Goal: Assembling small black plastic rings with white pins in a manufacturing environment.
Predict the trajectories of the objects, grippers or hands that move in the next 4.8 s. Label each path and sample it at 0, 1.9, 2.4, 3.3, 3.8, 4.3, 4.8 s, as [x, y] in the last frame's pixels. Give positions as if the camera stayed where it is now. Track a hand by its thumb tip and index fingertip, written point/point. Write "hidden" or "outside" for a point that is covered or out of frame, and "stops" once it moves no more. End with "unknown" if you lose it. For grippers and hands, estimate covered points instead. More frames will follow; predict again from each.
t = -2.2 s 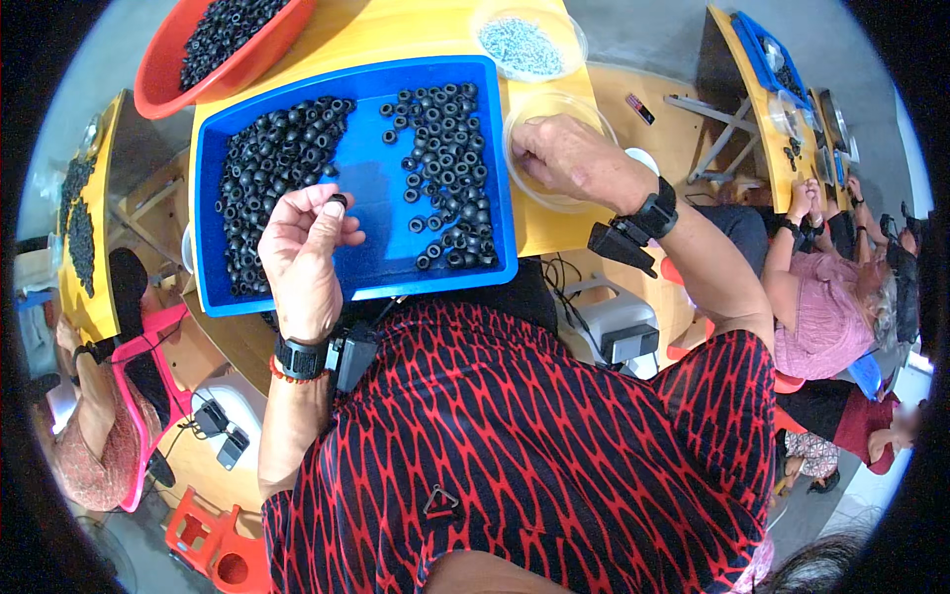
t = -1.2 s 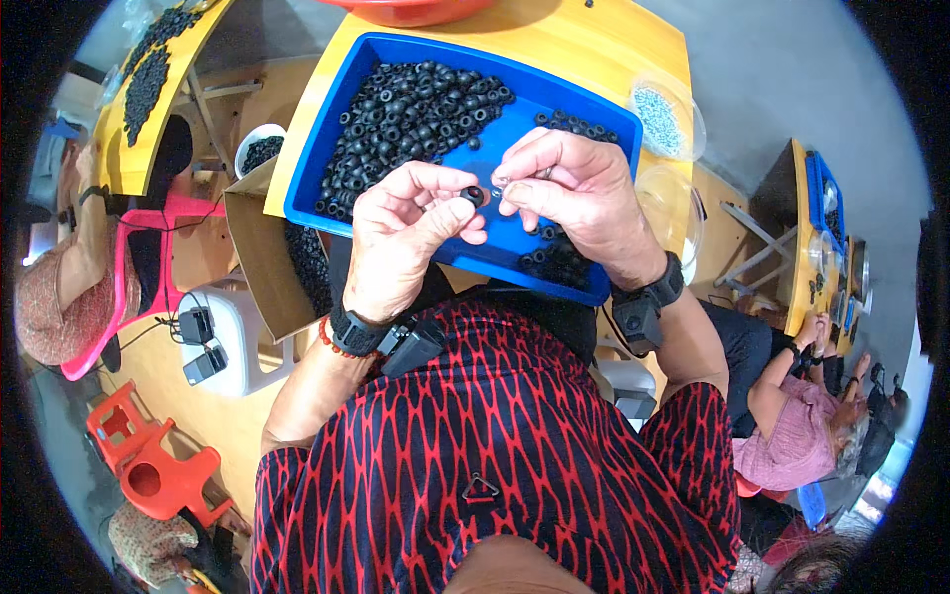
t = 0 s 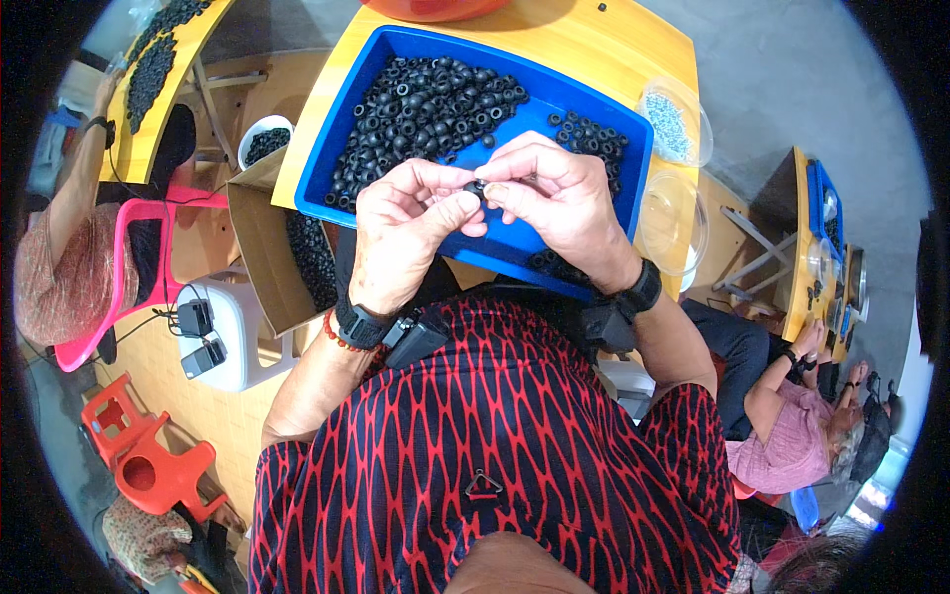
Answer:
black plastic ring: [475, 190] [340, 137] [414, 153] [478, 171] stops
small metal pin: [482, 184] hidden hidden [488, 159] [485, 172] hidden hidden
left hand: [470, 198]/[468, 177] [334, 144]/[328, 133] [406, 157]/[410, 139] [473, 179]/[473, 161] [477, 178]/[475, 168] [474, 173]/[473, 161] [475, 173]/[475, 160]
right hand: [494, 190]/[486, 179] [430, 222]/[423, 215] [499, 150]/[493, 146] [502, 161]/[489, 148] [498, 171]/[489, 165] [497, 166]/[480, 135] [500, 173]/[493, 152]

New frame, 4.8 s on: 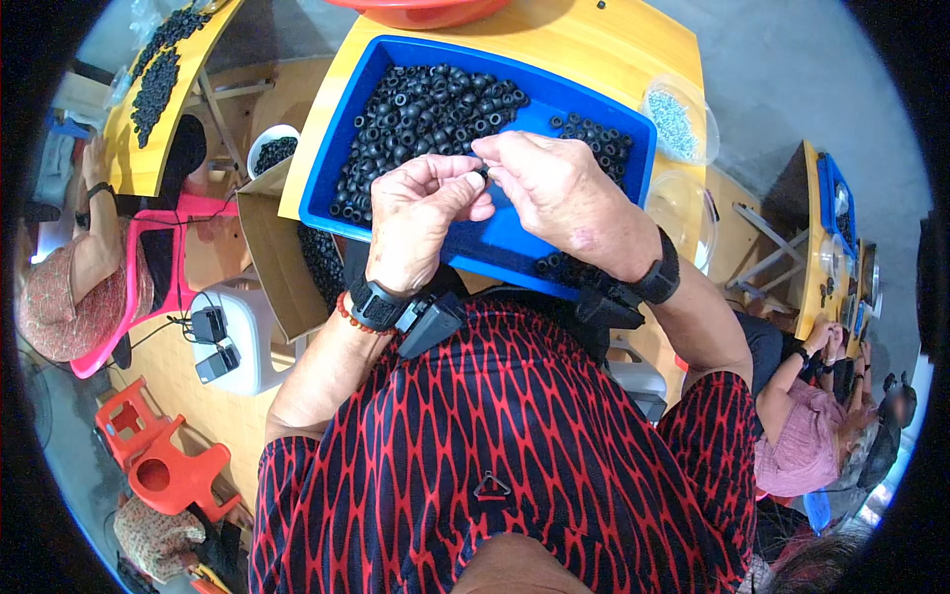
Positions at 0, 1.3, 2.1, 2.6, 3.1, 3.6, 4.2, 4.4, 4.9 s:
left hand: [476, 178]/[476, 164] [460, 173]/[465, 171] [480, 178]/[482, 184] [481, 191]/[480, 195] [232, 241]/[238, 239] [267, 242]/[275, 246] [262, 261]/[268, 265] [263, 255]/[268, 259] [253, 243]/[259, 245]
right hand: [499, 177]/[491, 156] [475, 209]/[492, 182] [484, 203]/[508, 185] [481, 213]/[498, 196] [591, 117]/[579, 101] [710, 128]/[708, 106] [656, 125]/[652, 103] [658, 127]/[653, 103] [664, 129]/[659, 117]

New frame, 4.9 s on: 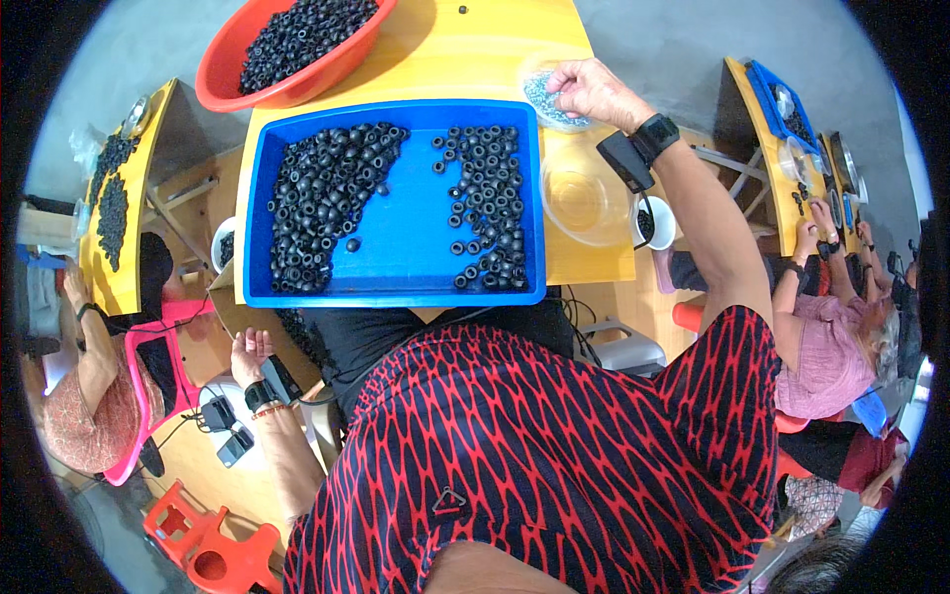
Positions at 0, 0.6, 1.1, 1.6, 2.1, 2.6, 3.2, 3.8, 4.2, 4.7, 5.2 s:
clear plastic bowl: [588, 193] [588, 193] [588, 193] [588, 192] [631, 166] [605, 202] [600, 187] [593, 194] stops
pinch of silvery pins: [552, 83] [567, 85] [595, 175] [578, 209] [612, 180] [598, 220] hidden hidden [578, 200] stops
left hand: [235, 332]/[242, 332] [231, 330]/[241, 328] [237, 325]/[241, 326] [235, 325]/[240, 326] [232, 316]/[238, 316] [216, 305]/[221, 304] [218, 308]/[227, 310] [264, 225]/[252, 208] [323, 212]/[314, 203] [328, 220]/[317, 212] [323, 229]/[314, 223]
right hand: [558, 104]/[550, 94] [563, 87]/[562, 78] [602, 178]/[590, 164] [628, 175]/[624, 162] [658, 164]/[653, 156] [641, 185]/[637, 179] [633, 176]/[627, 176] [649, 204]/[646, 206] [501, 303]/[507, 302] [497, 322]/[502, 320] [554, 266]/[554, 264]

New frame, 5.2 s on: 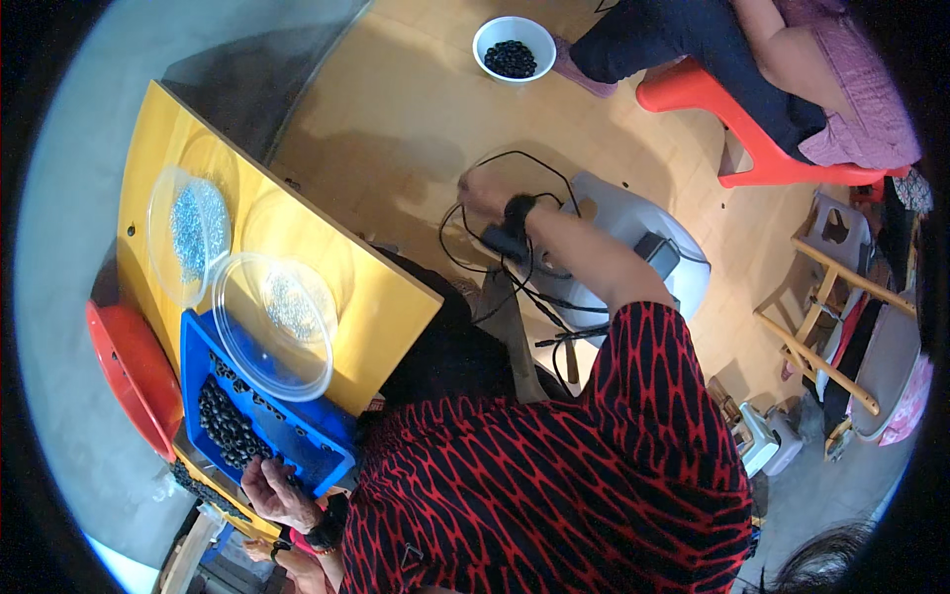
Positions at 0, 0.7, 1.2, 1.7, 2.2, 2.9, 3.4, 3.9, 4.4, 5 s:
small metal pin: hidden hidden hidden hidden [361, 218] [254, 465] [259, 479] [264, 481] [264, 474] [280, 463]
left hand: [263, 465]/[260, 460] [272, 472]/[269, 473] [273, 468]/[270, 470] [275, 462]/[274, 463] [264, 468]/[260, 464] [271, 516]/[266, 513] [269, 497]/[258, 487] [269, 486]/[267, 481] [252, 499]/[246, 496] [282, 457]/[272, 449]
right hand: [464, 200]/[466, 193] [494, 108]/[490, 94] [486, 131]/[486, 133] [466, 135]/[462, 127] [368, 201]/[344, 174] [257, 461]/[246, 465] [258, 473]/[242, 480] [261, 477]/[245, 477] [263, 472]/[259, 470] [279, 461]/[279, 459]

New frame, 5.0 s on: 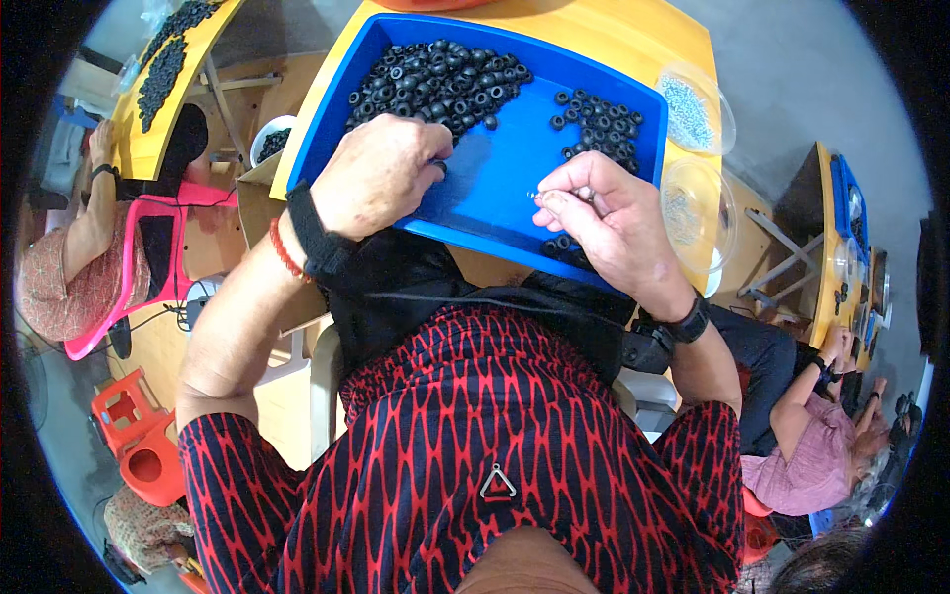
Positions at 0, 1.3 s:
small metal pin: [533, 195] [509, 164]
black plastic ring: [438, 169] [444, 139]
left hand: [430, 173]/[435, 156] [436, 142]/[447, 121]
right hand: [551, 198]/[552, 197] [525, 168]/[524, 157]

